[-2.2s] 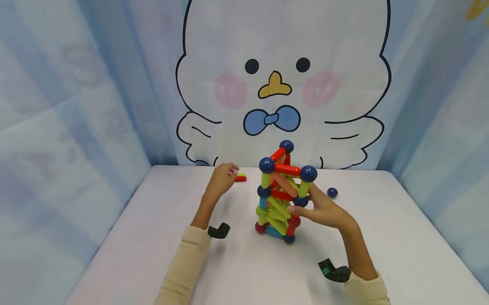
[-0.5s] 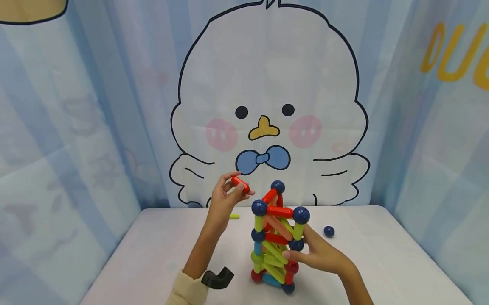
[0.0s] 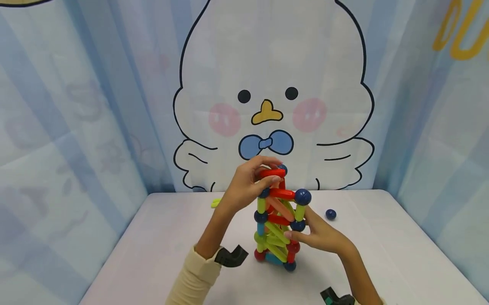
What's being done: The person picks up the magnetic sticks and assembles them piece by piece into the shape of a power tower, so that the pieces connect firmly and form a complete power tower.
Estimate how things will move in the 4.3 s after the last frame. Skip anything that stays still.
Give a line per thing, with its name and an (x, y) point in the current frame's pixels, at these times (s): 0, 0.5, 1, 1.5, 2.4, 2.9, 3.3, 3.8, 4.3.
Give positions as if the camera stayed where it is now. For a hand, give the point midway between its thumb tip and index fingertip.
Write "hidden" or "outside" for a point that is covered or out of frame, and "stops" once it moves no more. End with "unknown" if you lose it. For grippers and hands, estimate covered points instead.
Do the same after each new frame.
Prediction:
short red magnetic stick: (272, 174) (285, 169) (292, 176) (292, 181) stops
left hand: (280, 170) (291, 171) (296, 179) (297, 184) (293, 182) (291, 172) (259, 171) (220, 202) (222, 210)
right hand: (289, 214) (288, 214) (288, 215) (292, 208) (298, 198) (297, 196) (291, 202) (290, 209) (289, 208)

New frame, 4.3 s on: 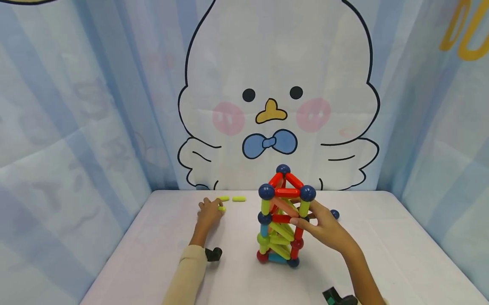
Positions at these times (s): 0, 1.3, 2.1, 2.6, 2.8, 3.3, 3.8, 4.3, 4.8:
short lime green magnetic stick: (221, 208) (256, 168) (285, 156) stops
short lime green magnetic stick: (223, 198) (223, 198) (223, 198) (223, 198) (223, 198) (224, 204) (223, 202) (245, 179) (262, 174)
left hand: (224, 208) (259, 166) (287, 154) (255, 165) (239, 182) (228, 205) (228, 201) (249, 180) (267, 175)

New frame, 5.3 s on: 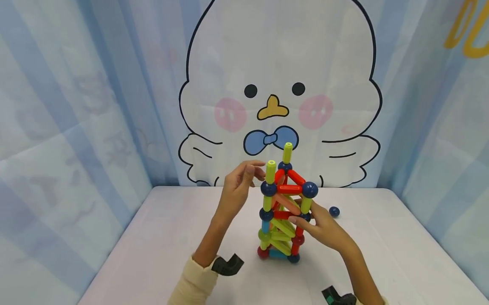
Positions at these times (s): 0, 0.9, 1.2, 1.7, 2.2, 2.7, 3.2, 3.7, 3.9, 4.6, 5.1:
short lime green magnetic stick: (240, 196) (240, 196) (243, 202) (246, 198) (259, 191) (312, 176) stops
dark blue magnetic ball: (334, 212) (334, 212) (334, 212) (334, 212) (334, 212) (334, 212) (334, 212) (334, 212) (334, 212) (334, 210) (318, 155)
left hand: (262, 167) (244, 202) (242, 206) (249, 195) (261, 189) (315, 177) (317, 170) (267, 180) (272, 184) (276, 188) (270, 187)
right hand: (293, 209) (294, 211) (294, 211) (294, 211) (294, 211) (293, 208) (296, 206) (322, 200) (331, 202) (329, 207) (316, 155)

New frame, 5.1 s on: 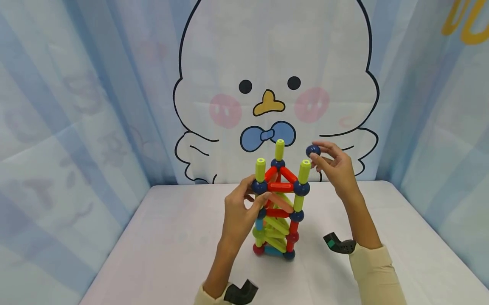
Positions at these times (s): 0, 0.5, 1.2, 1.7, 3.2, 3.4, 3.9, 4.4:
short lime green magnetic stick: (261, 169) (261, 169) (261, 169) (266, 171) (268, 170) stops
short lime green magnetic stick: (304, 171) (304, 171) (304, 171) (304, 171) (304, 171) (304, 171) (291, 170) hidden
dark blue magnetic ball: (313, 152) (280, 134) (278, 133) (279, 142) (278, 152) stops
right hand: (312, 151) (285, 134) (283, 135) (278, 154) (308, 162) (306, 170) (292, 173) unknown

